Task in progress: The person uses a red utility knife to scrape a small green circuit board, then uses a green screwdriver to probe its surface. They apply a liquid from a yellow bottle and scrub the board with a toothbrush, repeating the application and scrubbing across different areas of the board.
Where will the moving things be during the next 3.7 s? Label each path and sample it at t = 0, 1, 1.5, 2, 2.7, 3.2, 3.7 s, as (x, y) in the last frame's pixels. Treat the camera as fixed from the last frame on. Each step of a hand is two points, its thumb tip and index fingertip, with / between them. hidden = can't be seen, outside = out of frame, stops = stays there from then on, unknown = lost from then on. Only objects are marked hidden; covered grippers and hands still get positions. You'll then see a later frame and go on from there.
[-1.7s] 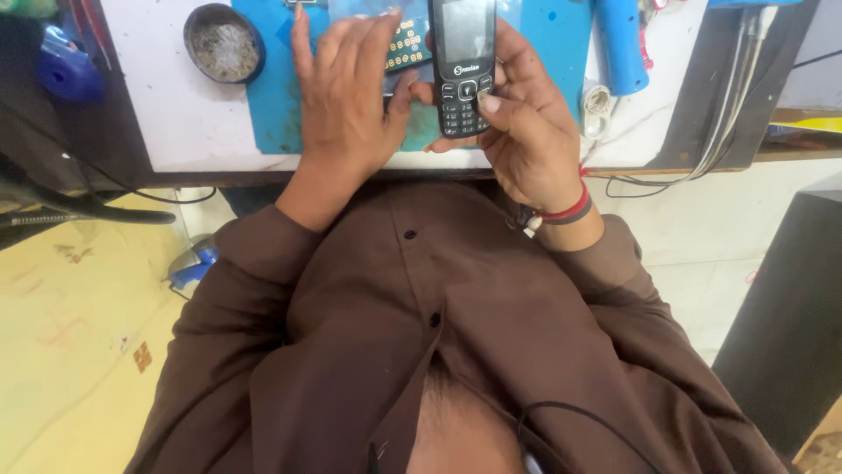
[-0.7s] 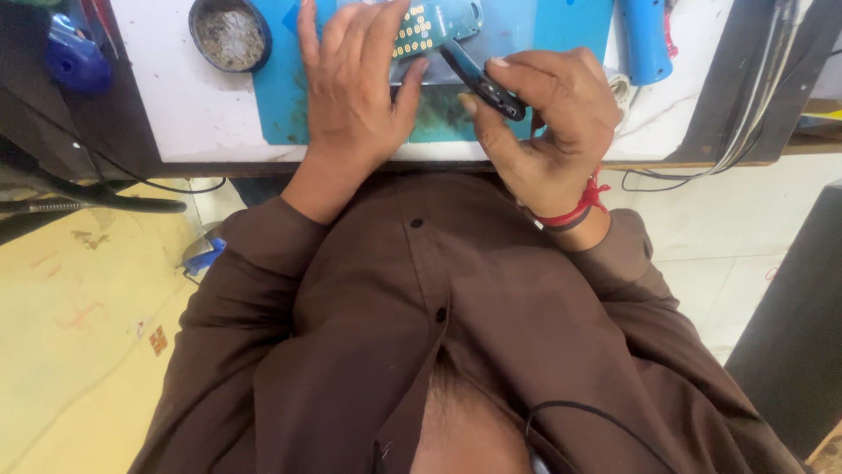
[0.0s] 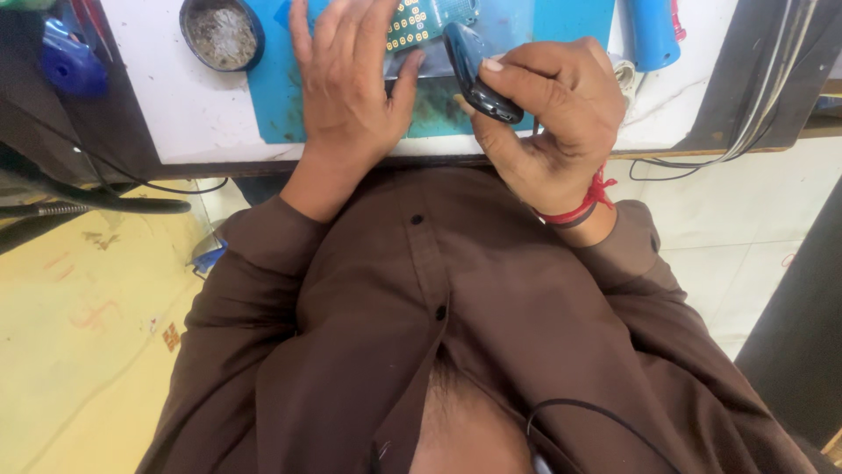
black keypad mobile phone: (479, 75) (479, 72) (478, 69) (476, 73) (476, 68) (507, 22) hidden
right hand: (474, 104)/(486, 69) (470, 104)/(482, 64) (462, 98)/(491, 51) (461, 100)/(489, 53) (458, 98)/(483, 52) (517, 59)/(568, 6) outside

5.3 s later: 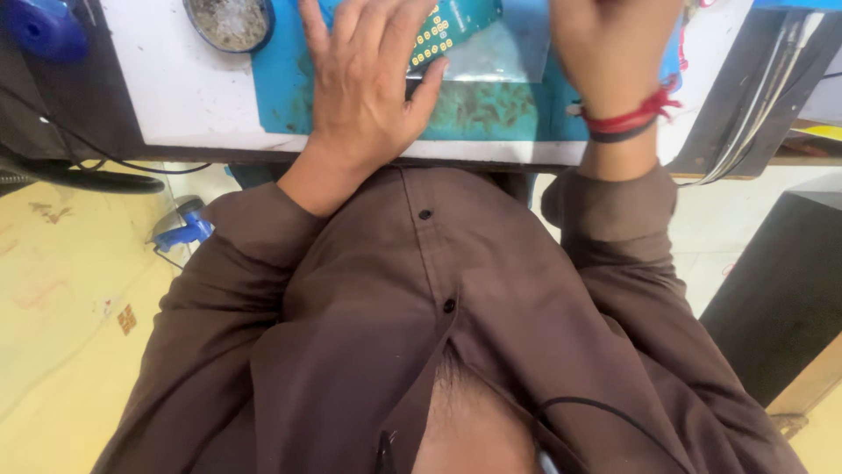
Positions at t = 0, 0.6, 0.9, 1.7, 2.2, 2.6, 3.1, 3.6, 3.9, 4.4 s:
metal tweezers: hidden (560, 62) (558, 71) (519, 87) (518, 106) (526, 111) (521, 73) (515, 79) (515, 78) (545, 64)
left hand: (436, 67)/outside (430, 80)/(435, 40) (434, 81)/(440, 22) unknown
right hand: outside (540, 43)/(557, 22) (535, 62)/(549, 43) (494, 75)/(512, 55) (489, 95)/(510, 68) (501, 108)/(529, 97) (516, 66)/(531, 50) (496, 68)/(509, 53) (495, 65)/(508, 52) (524, 36)/(539, 19)

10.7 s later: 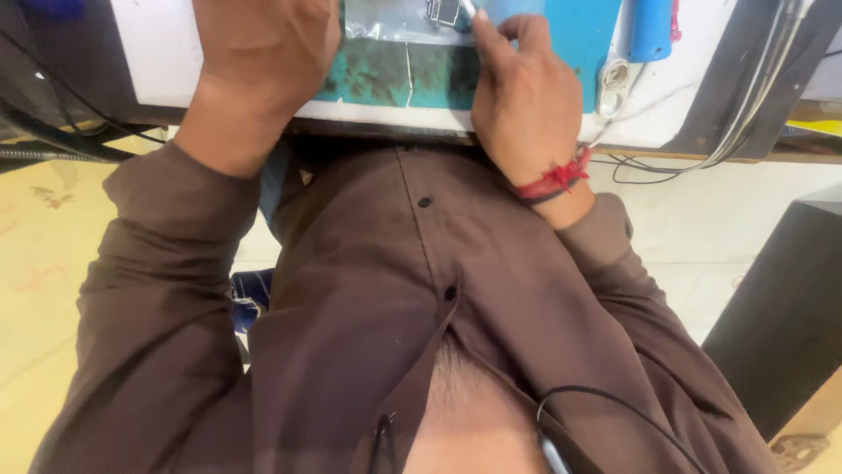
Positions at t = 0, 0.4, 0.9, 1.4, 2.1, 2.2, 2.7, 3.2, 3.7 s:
white and red toothbrush: (472, 12) (470, 11) (472, 13) (479, 54) (471, 35) (484, 52) (486, 50) (496, 38) (494, 46)
right hand: (497, 69)/(482, 26) (498, 72)/(481, 33) (500, 70)/(481, 29) (502, 91)/(486, 52) (499, 88)/(485, 55) (501, 84)/(489, 54) (491, 69)/(480, 37) (511, 73)/(507, 42) (504, 70)/(500, 39)

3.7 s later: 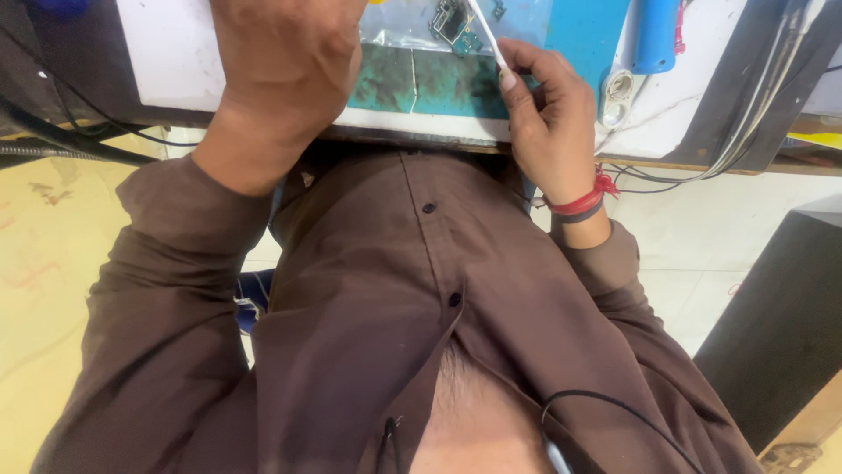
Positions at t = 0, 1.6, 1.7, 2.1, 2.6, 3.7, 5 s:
circuit board with metal shield frames: (457, 18) hidden (464, 18) (424, 18) stops
white and red toothbrush: (497, 53) (553, 28) (543, 29) (502, 23) (496, 15) (482, 11) (482, 33)
right hand: (507, 77)/(504, 46) (555, 43)/(556, 17) (546, 47)/(548, 27) (523, 42)/(510, 29) (544, 30)/(507, 15) (519, 45)/(502, 34) (492, 53)/(482, 24)

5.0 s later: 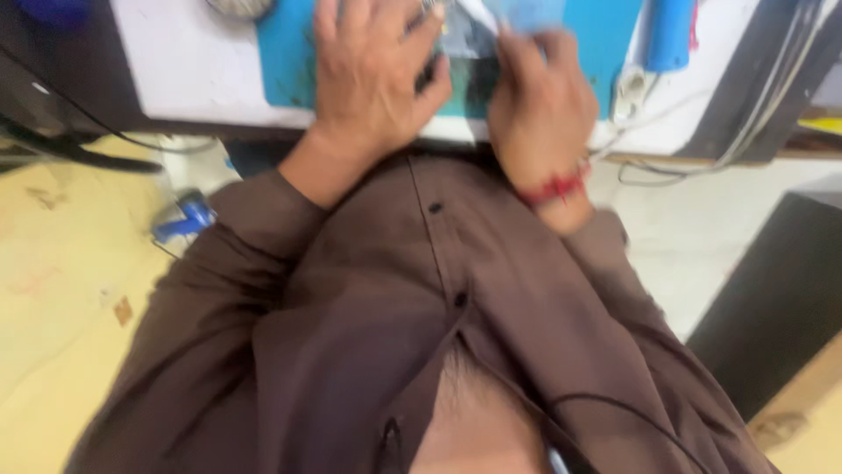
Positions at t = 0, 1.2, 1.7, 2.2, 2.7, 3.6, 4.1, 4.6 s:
circuit board with metal shield frames: (437, 13) outside (435, 18) (434, 16) (433, 13) (444, 11) stops
white and red toothbrush: (492, 24) (545, 44) (485, 3) (495, 21) (483, 16) outside (552, 20) (507, 40)
left hand: (431, 67)/(432, 19) (425, 61)/outside (442, 61)/outside (440, 61)/outside (439, 58)/outside (439, 61)/outside (458, 71)/outside (431, 64)/outside
right hand: (503, 45)/(493, 14) (562, 69)/(557, 61) (534, 30)/(503, 20) (529, 33)/(508, 24) (533, 34)/(507, 29) outside outside (520, 53)/(511, 35)

